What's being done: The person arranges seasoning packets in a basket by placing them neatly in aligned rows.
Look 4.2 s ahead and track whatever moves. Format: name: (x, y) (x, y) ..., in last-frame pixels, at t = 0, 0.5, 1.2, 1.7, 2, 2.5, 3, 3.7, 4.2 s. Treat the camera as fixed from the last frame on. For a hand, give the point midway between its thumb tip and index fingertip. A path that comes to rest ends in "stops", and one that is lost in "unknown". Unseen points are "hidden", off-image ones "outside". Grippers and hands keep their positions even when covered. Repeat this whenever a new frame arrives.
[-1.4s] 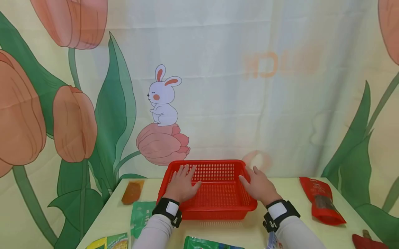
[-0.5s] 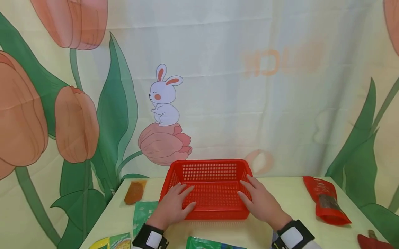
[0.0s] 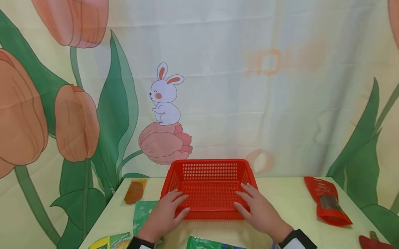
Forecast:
red plastic basket: (210, 190) (210, 190) (214, 190) (224, 190) (229, 190) (234, 190) stops
left hand: (185, 194) (181, 200) (185, 202) (195, 202) (200, 202) (206, 202) stops
right hand: (227, 191) (226, 201) (230, 201) (239, 202) (246, 202) (250, 203) (250, 203) (260, 191) (280, 183)

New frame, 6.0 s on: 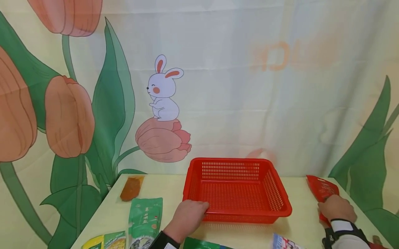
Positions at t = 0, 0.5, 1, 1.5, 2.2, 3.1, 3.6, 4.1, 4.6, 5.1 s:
red dried chili pouch: (329, 198) (322, 187) (285, 181) (254, 192) (235, 207) (232, 208) (245, 226) (258, 237) (257, 237) (262, 221)
left hand: (202, 204) (203, 204) (216, 198) (238, 202) (240, 202) (231, 197) (244, 219) (245, 239) (245, 236) (230, 214)
right hand: (306, 199) (304, 187) (275, 183) (246, 195) (233, 212) (228, 213) (240, 198) (245, 203) (243, 199) (251, 184)

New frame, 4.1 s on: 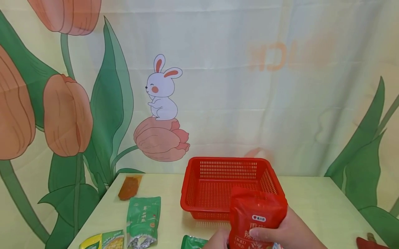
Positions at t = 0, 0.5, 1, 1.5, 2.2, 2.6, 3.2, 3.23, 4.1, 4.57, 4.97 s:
red dried chili pouch: (256, 232) (254, 232) (260, 216) (259, 200) (259, 168) (261, 165) (259, 170) (259, 170) (259, 174) stops
left hand: (243, 236) (242, 233) (227, 212) (210, 204) stops
right hand: (242, 201) (241, 197) (248, 182) (252, 169) (255, 151) (255, 151) (251, 156) (251, 156) (249, 161) (249, 165) (250, 165)

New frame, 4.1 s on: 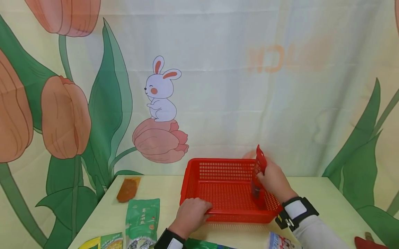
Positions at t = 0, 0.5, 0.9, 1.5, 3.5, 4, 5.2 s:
white and blue salt pouch: (286, 244) (286, 244) (286, 244) (286, 244) hidden (283, 242) (285, 229)
right hand: (248, 162) (248, 166) (249, 166) (251, 176) unknown

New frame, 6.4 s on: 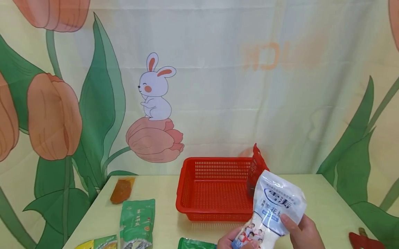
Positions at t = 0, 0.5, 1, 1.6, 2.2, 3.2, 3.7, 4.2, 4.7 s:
white and blue salt pouch: (270, 216) (271, 220) (265, 211) (258, 189) (248, 169) (232, 176) (232, 178) (232, 178) (236, 179)
left hand: (246, 221) (246, 224) (239, 218) (208, 201) (203, 204) stops
right hand: (267, 196) (259, 203) (254, 191) (246, 176) (239, 158) (224, 162) (222, 169) (224, 176) (226, 178)

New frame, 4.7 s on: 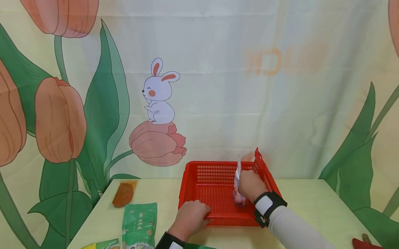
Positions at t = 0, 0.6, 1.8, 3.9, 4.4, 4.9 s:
right hand: (228, 183) (231, 181) (238, 211) stops

